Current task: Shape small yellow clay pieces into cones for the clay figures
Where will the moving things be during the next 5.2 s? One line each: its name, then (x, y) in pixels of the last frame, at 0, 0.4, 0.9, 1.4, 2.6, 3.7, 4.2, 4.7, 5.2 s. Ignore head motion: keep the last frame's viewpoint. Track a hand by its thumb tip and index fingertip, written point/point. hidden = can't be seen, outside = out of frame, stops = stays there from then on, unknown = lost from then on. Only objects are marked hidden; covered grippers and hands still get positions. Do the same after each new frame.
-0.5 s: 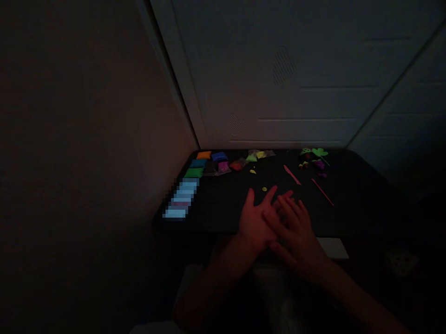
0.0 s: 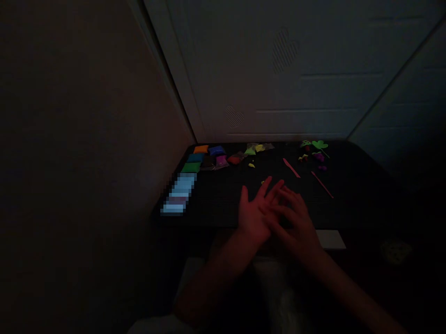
small reddish-brown clay stem: (263, 210) (272, 194) (271, 195) (274, 191) hidden hidden (281, 199) (287, 203) (294, 217)
left hand: (246, 184)/(270, 177) (234, 181)/(249, 175) (263, 182)/(265, 178) (274, 191)/(276, 192) (277, 193)/(283, 192) (277, 193)/(283, 192) (274, 194)/(285, 197) (285, 205)/(288, 204) (293, 225)/(295, 216)
right hand: (269, 221)/(267, 208) (274, 198)/(273, 196) (272, 195)/(272, 191) (278, 196)/(274, 193) (279, 203)/(279, 190) (280, 201)/(278, 190) (283, 207)/(281, 194) (293, 213)/(288, 197) (295, 221)/(292, 215)

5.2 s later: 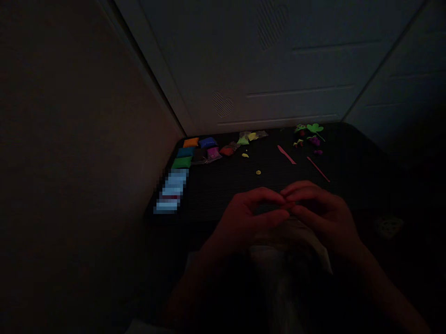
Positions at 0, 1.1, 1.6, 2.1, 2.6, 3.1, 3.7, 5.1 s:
left hand: (288, 214)/(289, 204) (284, 205)/(282, 201) (285, 206)/(283, 202) (283, 206)/(282, 201) (283, 204)/(283, 201) (285, 203)/(283, 202) (284, 208)/(284, 201) (283, 207)/(283, 204)

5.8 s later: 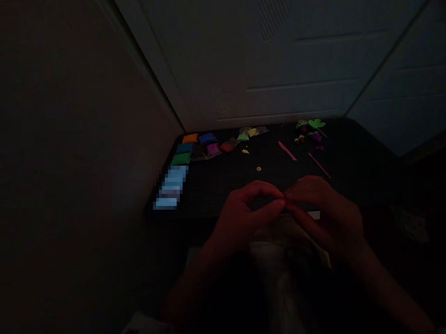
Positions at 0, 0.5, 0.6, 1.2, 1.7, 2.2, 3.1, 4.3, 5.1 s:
small yellow clay cone: (259, 169) (259, 169) (259, 169) (259, 169) (274, 160) (288, 177) (285, 182) (280, 175) (287, 176)
small reddish-brown clay stem: (286, 200) (285, 199) (286, 193) (284, 178) (293, 169) (298, 183) (295, 188) (287, 180) hidden
left hand: (284, 204)/(285, 200) (280, 200)/(281, 197) (271, 187)/(273, 183) (260, 169)/(260, 167) (268, 159)/(275, 162) (283, 176)/(284, 173) (282, 184)/(282, 174) (278, 180)/(283, 170) (284, 182)/(287, 173)
right hand: (289, 207)/(285, 200) (288, 206)/(287, 200) (291, 201)/(289, 195) (286, 181)/(284, 179) (297, 179)/(297, 174) (299, 199)/(305, 187) (293, 200)/(295, 190) (285, 193)/(293, 177) (287, 189)/(291, 180)

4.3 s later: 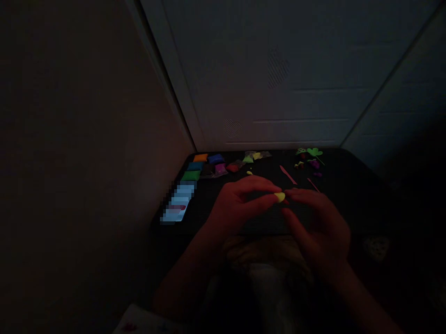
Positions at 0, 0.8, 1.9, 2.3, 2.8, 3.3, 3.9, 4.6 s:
small yellow clay cone: (279, 197) (285, 198) (283, 199) (282, 199) (281, 198) (287, 194) (267, 195) (266, 197)
left hand: (278, 201)/(282, 193) (283, 203)/(286, 195) (283, 202)/(286, 195) (282, 202)/(283, 196) (281, 201)/(282, 196) (271, 191)/(272, 184) (262, 195)/(264, 192) (264, 197)/(264, 195)
right hand: (285, 213)/(290, 199) (286, 210)/(289, 202) (286, 209)/(287, 202) (285, 210)/(286, 202) (285, 210)/(285, 203) (290, 202)/(291, 197) (270, 200)/(269, 199) (269, 202)/(268, 202)

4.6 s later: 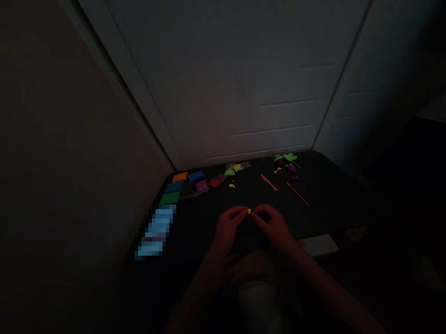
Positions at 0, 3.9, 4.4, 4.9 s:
small yellow clay cone: (249, 211) (273, 174) (273, 174) (266, 176)
right hand: (253, 214)/(252, 214) (276, 176)/(275, 177) (274, 177)/(277, 179) (270, 176)/(269, 178)

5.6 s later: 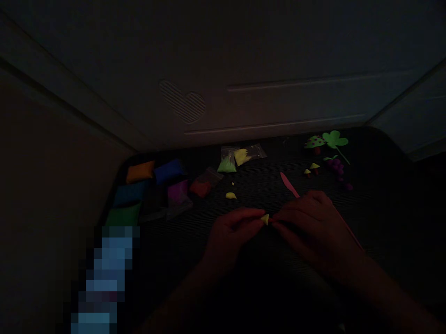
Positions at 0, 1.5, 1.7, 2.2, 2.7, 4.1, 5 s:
left hand: (262, 220)/(264, 214) (267, 228)/(269, 223) (267, 228)/(270, 223) (267, 227)/(268, 222) (265, 225)/(266, 221) (267, 228)/(267, 223) (264, 225)/(264, 221)

